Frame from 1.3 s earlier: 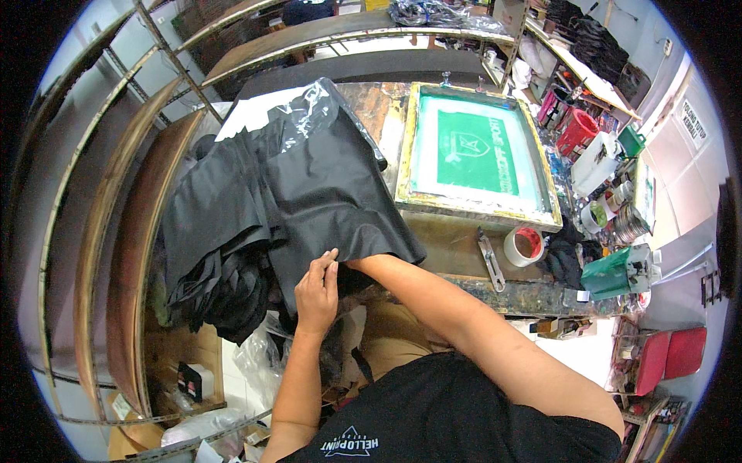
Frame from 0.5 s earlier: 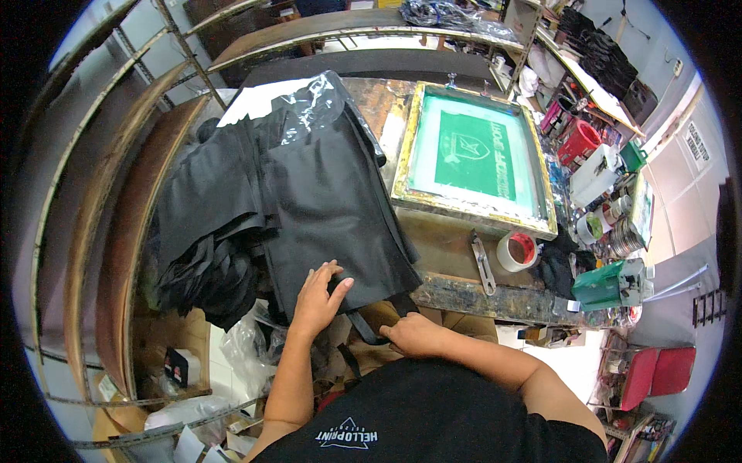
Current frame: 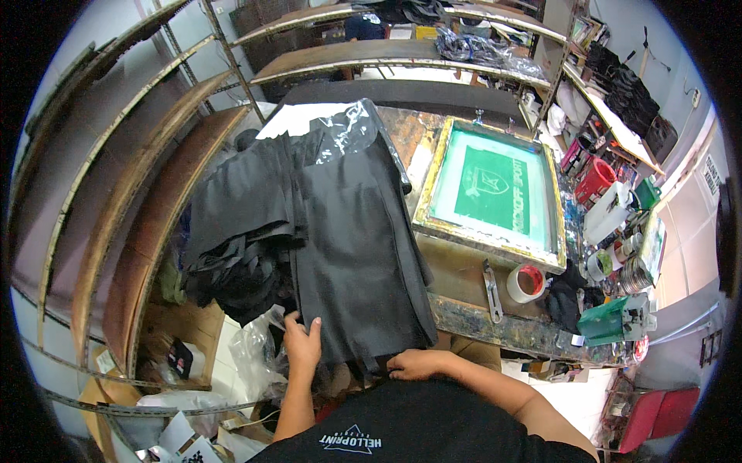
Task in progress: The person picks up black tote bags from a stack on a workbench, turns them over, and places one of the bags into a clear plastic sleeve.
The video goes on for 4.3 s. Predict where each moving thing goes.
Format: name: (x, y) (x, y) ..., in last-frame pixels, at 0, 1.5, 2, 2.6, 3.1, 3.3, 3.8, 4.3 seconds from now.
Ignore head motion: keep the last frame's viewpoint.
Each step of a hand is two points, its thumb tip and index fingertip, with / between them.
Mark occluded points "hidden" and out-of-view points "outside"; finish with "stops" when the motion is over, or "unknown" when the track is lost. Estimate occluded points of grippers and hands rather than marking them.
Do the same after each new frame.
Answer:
black tote bag: (357, 257) (247, 193) (243, 198) (243, 191) stops
black tote bag: hidden (344, 226) (344, 226) (344, 226) (357, 225) stops
left hand: (317, 319)/(294, 311) (172, 232)/(181, 232) (185, 248)/(192, 247) (186, 284)/(186, 277) (357, 303)/(352, 287) (355, 297)/(353, 286) (338, 260)/(336, 261) (344, 274)/(345, 267)
right hand: (389, 377)/(391, 372) (368, 346)/(352, 329) (379, 348)/(369, 334) (385, 348)/(380, 335) (389, 350)/(384, 336) (388, 348)/(383, 335) (368, 321)/(362, 294) (357, 265)/(358, 257)

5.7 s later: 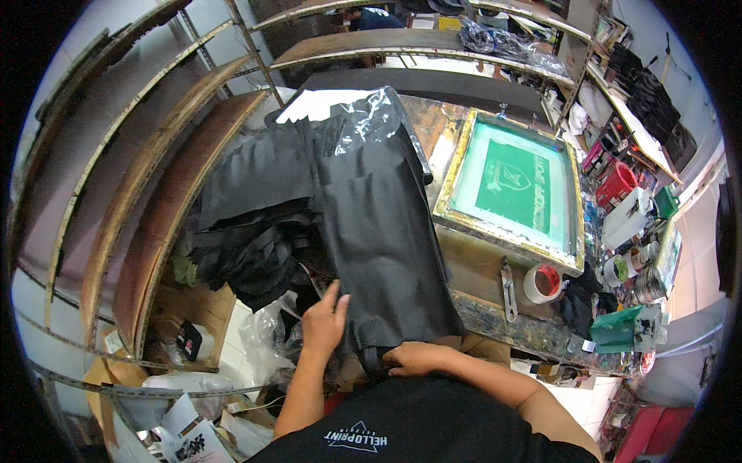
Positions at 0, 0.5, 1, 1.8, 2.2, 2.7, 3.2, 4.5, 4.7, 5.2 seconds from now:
black tote bag: (385, 245) (414, 229) (274, 165) (262, 164) stops
black tote bag: hidden (376, 225) (376, 225) (376, 225) (376, 225) (381, 219) (379, 221) (380, 234) (385, 239) (384, 244)
left hand: (347, 299)/(331, 279) (420, 300)/(426, 279) (186, 179)/(187, 170) (175, 223)/(166, 229) (379, 304)/(374, 286) (366, 276)/(364, 273) (388, 290)/(386, 290) (322, 282)/(306, 274) (338, 284)/(335, 280) (328, 272)/(333, 264)
right hand: (389, 373)/(390, 364) (394, 366)/(396, 357) (348, 298)/(324, 273) (373, 321)/(369, 307) (373, 363)/(374, 348) (384, 356)/(382, 339) (394, 333)/(394, 320) (382, 282)/(381, 274) (391, 290)/(390, 282) (428, 367)/(424, 351)

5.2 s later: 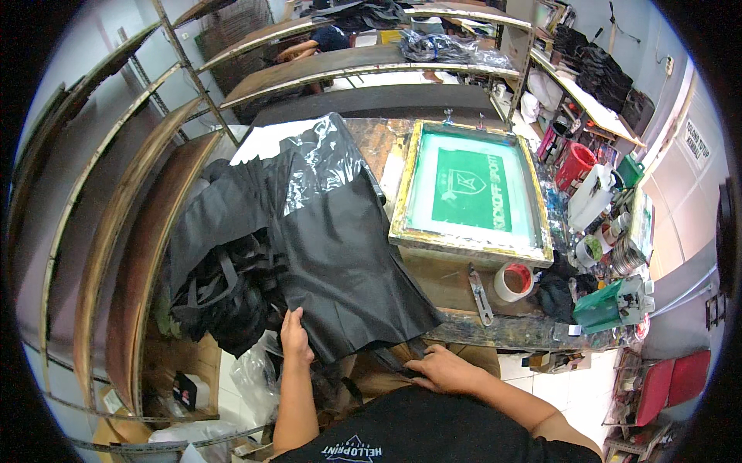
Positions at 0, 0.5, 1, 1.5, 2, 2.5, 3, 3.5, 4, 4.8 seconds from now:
black tote bag: (348, 272) (340, 263) (252, 193) (199, 218) (219, 218) stops
clear plastic sleeve: (322, 162) (322, 162) (322, 162) (322, 162) (322, 162) (322, 162) (329, 173) (332, 194) (341, 241) (335, 245)
bundle of folded black tote bags: hidden hidden hidden (316, 182) (316, 182) (316, 182) (333, 173) (335, 194) (343, 240) (338, 245)
left hand: (299, 308)/(303, 300) (296, 235)/(308, 222) (165, 179)/(170, 165) (154, 263)/(155, 263) (186, 269)/(175, 259) (219, 247)/(209, 234) (335, 227)/(327, 214) (321, 255)/(323, 251) (341, 320)/(343, 312) (361, 296)/(364, 291)
right hand: (414, 382)/(407, 368) (393, 390)/(392, 377) (388, 388)/(369, 361) (392, 371)/(385, 355) (391, 357)/(384, 345) (393, 359)/(387, 346) (416, 363)/(411, 349) (409, 352)/(404, 338) (387, 316)/(385, 294) (373, 304)/(369, 293)

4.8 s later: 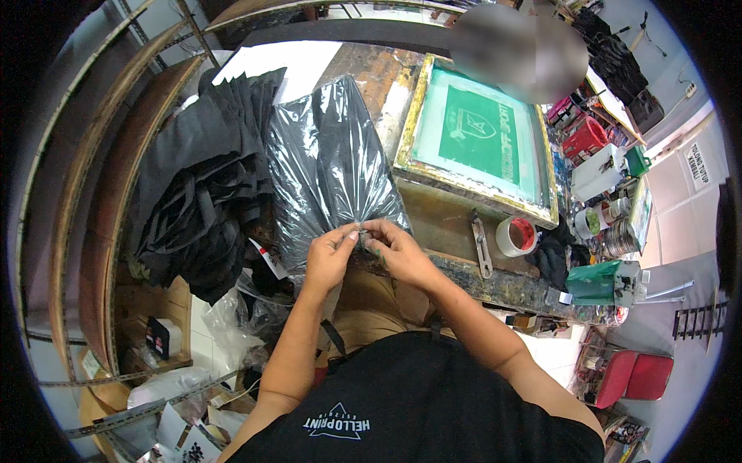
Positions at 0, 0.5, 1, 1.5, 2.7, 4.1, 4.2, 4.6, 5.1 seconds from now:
metal utility knife: (481, 247) (487, 237) (457, 238) (387, 238) (482, 241) (487, 251) stops
left hand: (354, 232)/(357, 226) (361, 243)/(360, 238) (361, 251)/(358, 250) (365, 255)/(357, 254) (345, 252)/(344, 251) (326, 194)/(323, 188) (330, 187)/(326, 179) (347, 266)/(335, 263) (333, 243)/(346, 243)
right hand: (366, 242)/(362, 229) (470, 263)/(477, 243) (465, 259)/(463, 239) (418, 254)/(398, 231) (476, 262)/(484, 239) (365, 276)/(367, 269) (369, 279)/(369, 272) (378, 251)/(392, 200) (403, 200)/(388, 205)

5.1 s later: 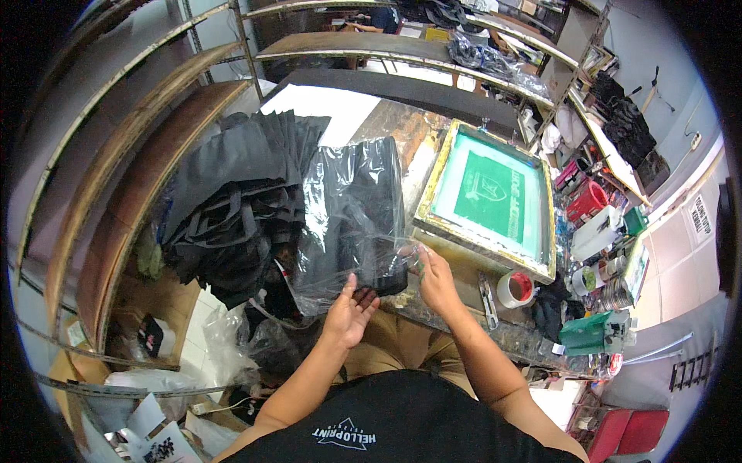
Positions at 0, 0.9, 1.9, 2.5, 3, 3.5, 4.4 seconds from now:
clear plastic sleeve: (354, 220) (350, 243) (496, 92) (256, 255) (244, 350) (212, 330) (248, 344)
bundle of folded black tote bags: (356, 222) (348, 254) (351, 265) (352, 253) (353, 245) (351, 247) (354, 236)
left hand: (351, 277)/(361, 280) (326, 297)/(338, 289) (318, 305)/(325, 299) (343, 288)/(353, 286) (351, 287)/(362, 301) (346, 290)/(353, 289) (305, 268)/(320, 258)
right hand: (419, 247)/(404, 251) (415, 218)/(397, 221) (639, 100)/(601, 43) (349, 318)/(311, 309) (254, 379)/(251, 370) (229, 374)/(199, 361) (408, 257)/(371, 269)

